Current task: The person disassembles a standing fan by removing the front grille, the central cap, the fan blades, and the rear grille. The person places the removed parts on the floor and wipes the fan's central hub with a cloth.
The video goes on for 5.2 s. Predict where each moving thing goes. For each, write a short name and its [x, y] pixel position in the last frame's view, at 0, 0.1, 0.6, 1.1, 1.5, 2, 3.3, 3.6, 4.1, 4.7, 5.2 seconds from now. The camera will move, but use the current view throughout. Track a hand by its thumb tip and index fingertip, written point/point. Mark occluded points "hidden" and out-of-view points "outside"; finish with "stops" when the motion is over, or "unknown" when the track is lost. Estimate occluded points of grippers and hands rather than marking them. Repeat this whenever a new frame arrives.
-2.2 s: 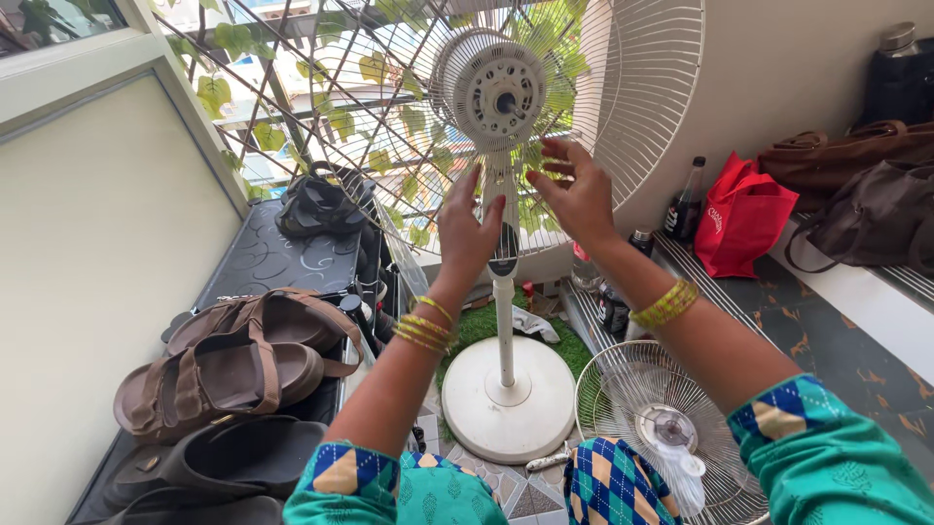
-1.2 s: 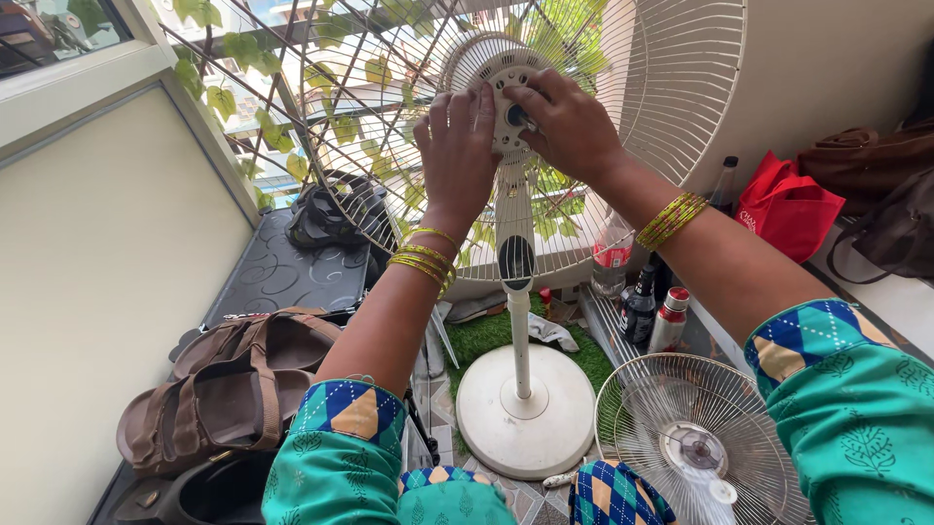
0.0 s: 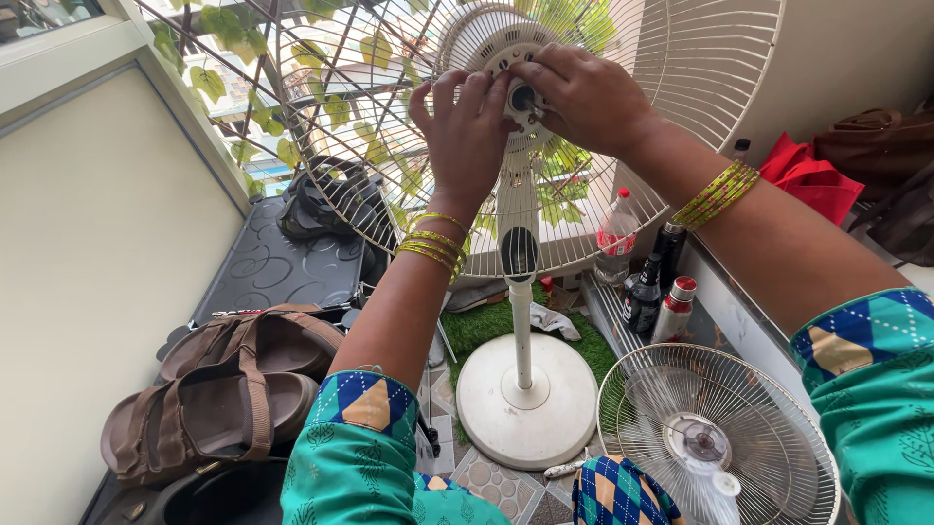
left hand: [512, 120]/[504, 72] [515, 119]/[505, 73] [531, 115]/[499, 105] [506, 135]/[491, 75] [505, 121]/[498, 79] [508, 129]/[498, 81] [502, 116]/[513, 62] [506, 106]/[514, 66] [520, 142]/[502, 117] [506, 118]/[511, 72] [521, 137]/[500, 109]
right hand: [538, 117]/[519, 65] [538, 117]/[519, 66] [535, 102]/[501, 82] [520, 127]/[530, 59] [513, 122]/[534, 62] [536, 118]/[518, 67] [518, 131]/[537, 67] [527, 128]/[532, 71] [550, 92]/[547, 56] [521, 125]/[536, 63] [547, 121]/[528, 66]

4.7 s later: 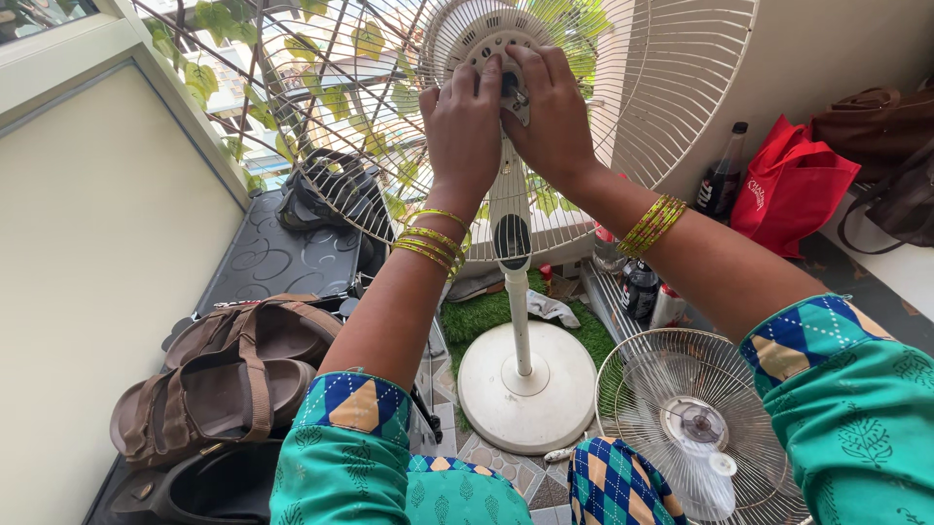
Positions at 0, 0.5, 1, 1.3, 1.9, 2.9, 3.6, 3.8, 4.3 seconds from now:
left hand: [488, 102]/[490, 56] [503, 121]/[481, 94] [486, 111]/[479, 67] [481, 103]/[495, 48] [507, 113]/[484, 69] [474, 107]/[481, 60] [487, 111]/[470, 79] [488, 120]/[468, 80] [505, 105]/[468, 75]
right hand: [502, 109]/[513, 45] [526, 104]/[502, 49] [508, 115]/[496, 50] [505, 113]/[514, 44] [528, 98]/[505, 39] [489, 110]/[507, 53] [502, 108]/[492, 58] [517, 94]/[490, 57] [511, 87]/[488, 55]

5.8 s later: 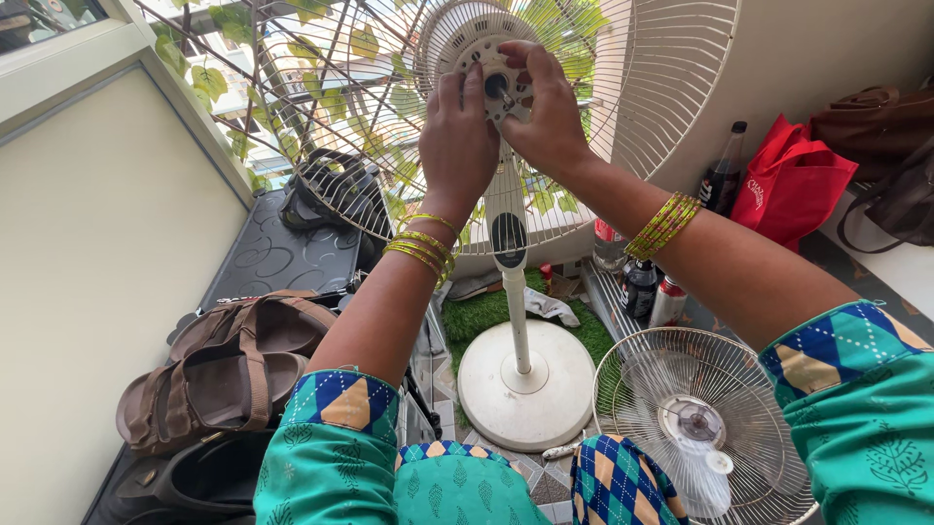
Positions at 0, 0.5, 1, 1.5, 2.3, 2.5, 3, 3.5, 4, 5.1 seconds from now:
left hand: [485, 121]/[473, 65] [497, 142]/[477, 101] [481, 114]/[478, 56] [495, 119]/[476, 77] [488, 122]/[480, 66] [482, 110]/[480, 60] [485, 113]/[485, 59] [490, 110]/[492, 61] [493, 116]/[492, 60] [498, 127]/[491, 71]
right hand: [503, 113]/[505, 49] [498, 107]/[477, 48] [511, 104]/[504, 48] [507, 100]/[498, 53] [499, 107]/[495, 63] [497, 103]/[499, 55] [501, 107]/[499, 53] [513, 115]/[510, 58] [512, 115]/[511, 57] [508, 125]/[512, 65]

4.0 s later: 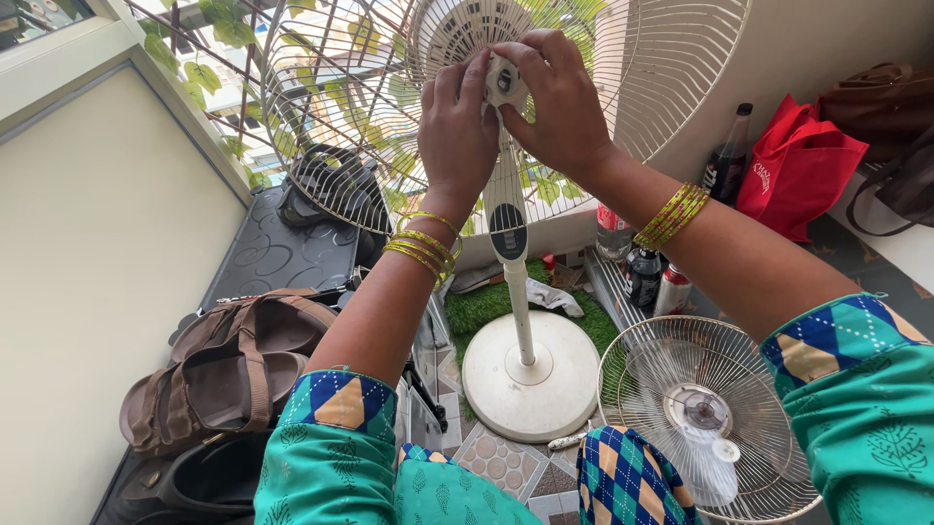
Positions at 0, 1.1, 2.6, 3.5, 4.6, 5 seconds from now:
white plastic locking ring nut: [505, 80] [504, 90] [586, 206] [671, 281] [714, 368] [691, 398]
left hand: [487, 109]/[483, 51] [492, 121]/[482, 63] [572, 234]/[566, 184] [657, 301]/[655, 263] [704, 382]/[703, 356] [679, 410]/[680, 389]
right hand: [505, 108]/[501, 47] [500, 118]/[501, 56] [585, 233]/[593, 171] [667, 305]/[689, 257] [712, 383]/[732, 353] [691, 409]/[709, 383]

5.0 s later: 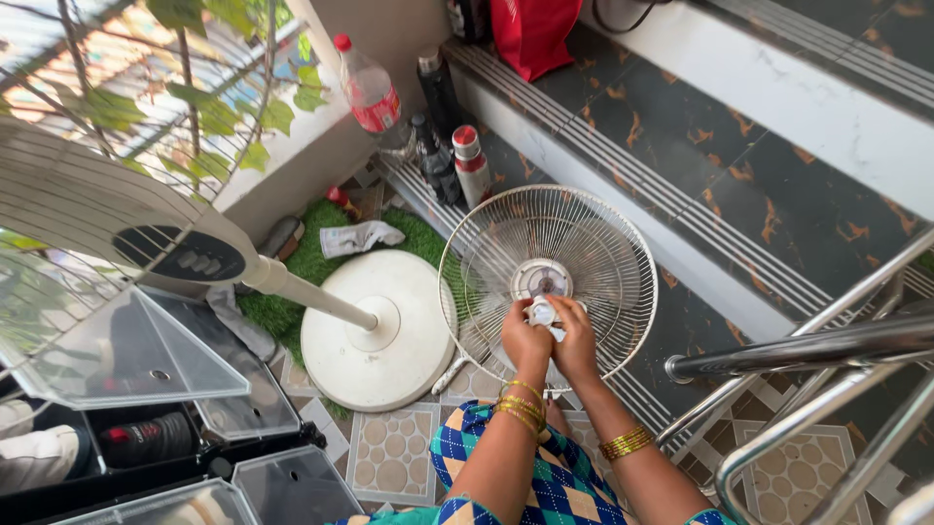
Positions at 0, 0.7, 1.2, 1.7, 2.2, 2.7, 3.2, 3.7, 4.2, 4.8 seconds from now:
white plastic locking ring nut: [541, 312] [533, 297] [538, 289] [534, 287] [535, 284] [537, 278] [538, 296] [539, 319] [540, 350] [540, 350]
left hand: [536, 327]/[529, 304] [528, 309]/[523, 286] [532, 301]/[526, 280] [530, 298]/[520, 279] [530, 297]/[520, 277] [535, 284]/[531, 265] [536, 273]/[533, 259] [489, 294]/[488, 269] [324, 360]/[316, 313] outside
right hand: [545, 326]/[549, 292] [533, 309]/[540, 277] [537, 301]/[547, 273] [535, 300]/[544, 271] [535, 297]/[545, 269] [539, 288]/[545, 264] [540, 282]/[538, 256] [500, 302]/[491, 272] [341, 383]/[314, 330] outside

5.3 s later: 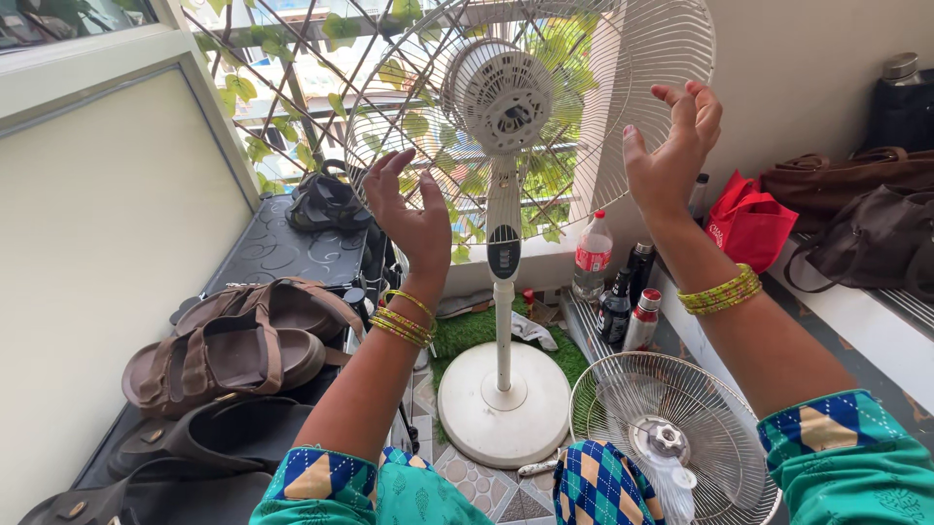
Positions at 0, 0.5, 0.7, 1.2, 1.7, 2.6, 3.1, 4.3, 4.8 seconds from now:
white wire rear fan grille with perforated hub: [514, 118] [514, 118] [514, 118] [523, 116] [522, 118] [519, 123] [517, 111] [547, 134] [560, 172]
left hand: [427, 177]/[413, 155] [410, 193]/[366, 175] [440, 204]/[412, 184] [502, 177]/[490, 156] [405, 184]/[331, 186] [381, 215]/[384, 204] [373, 212]/[380, 201] [380, 247]/[388, 233] [383, 272]/[393, 260]
right hand: [629, 132]/[657, 94] [650, 129]/[691, 106] [561, 153]/[576, 135] [522, 145]/[532, 125] [637, 134]/[686, 123] [658, 156]/[643, 154] [669, 145]/[652, 143] [735, 176]/[714, 171] [749, 225]/[731, 220]

